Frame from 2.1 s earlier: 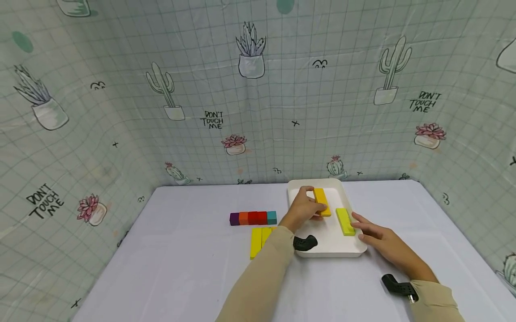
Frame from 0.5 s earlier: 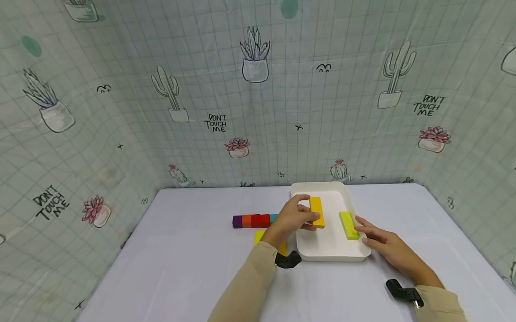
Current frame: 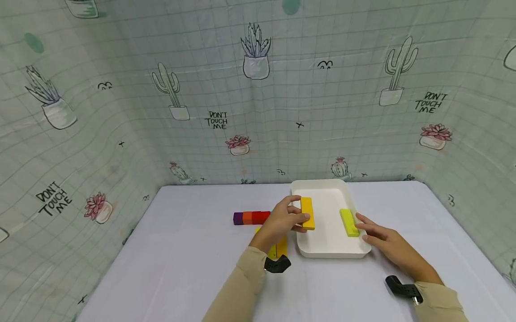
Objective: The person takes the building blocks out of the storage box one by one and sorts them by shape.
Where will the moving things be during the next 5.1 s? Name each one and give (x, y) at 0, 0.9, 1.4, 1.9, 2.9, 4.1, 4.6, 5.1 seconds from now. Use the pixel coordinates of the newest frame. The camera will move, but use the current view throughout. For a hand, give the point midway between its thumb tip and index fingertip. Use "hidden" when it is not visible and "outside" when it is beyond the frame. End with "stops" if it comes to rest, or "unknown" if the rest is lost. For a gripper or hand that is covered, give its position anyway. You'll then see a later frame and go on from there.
orange-yellow rectangular block: (308, 213) (288, 219) (269, 224) (249, 230) (248, 239) (252, 242) stops
left hand: (308, 205) (287, 211) (267, 215) (248, 219) (248, 230) (252, 232) (252, 233) (249, 226)

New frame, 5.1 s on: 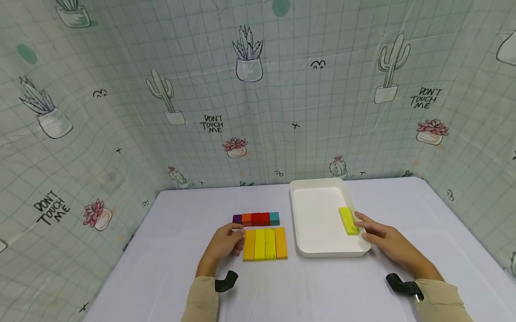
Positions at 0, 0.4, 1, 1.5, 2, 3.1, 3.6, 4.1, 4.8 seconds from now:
left hand: (248, 228) (267, 218) (300, 208) (310, 200) (326, 204) (343, 210) (343, 215) stops

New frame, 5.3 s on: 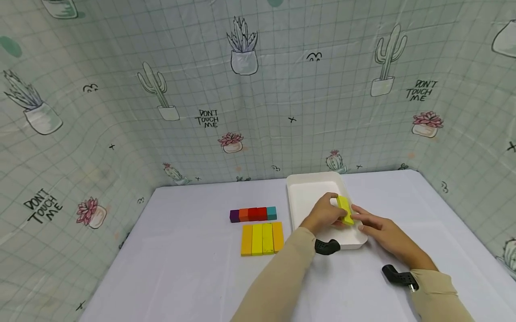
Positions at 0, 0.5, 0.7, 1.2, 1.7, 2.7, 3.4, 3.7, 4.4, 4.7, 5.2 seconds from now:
lemon-yellow rectangular block: (345, 210) (340, 213) (336, 211) (328, 205) (316, 203) (295, 211) (272, 217) (256, 222) (234, 234) stops
left hand: (343, 204) (335, 204) (333, 204) (327, 199) (316, 196) (295, 200) (272, 207) (256, 212) (234, 223) (231, 224) (231, 227)

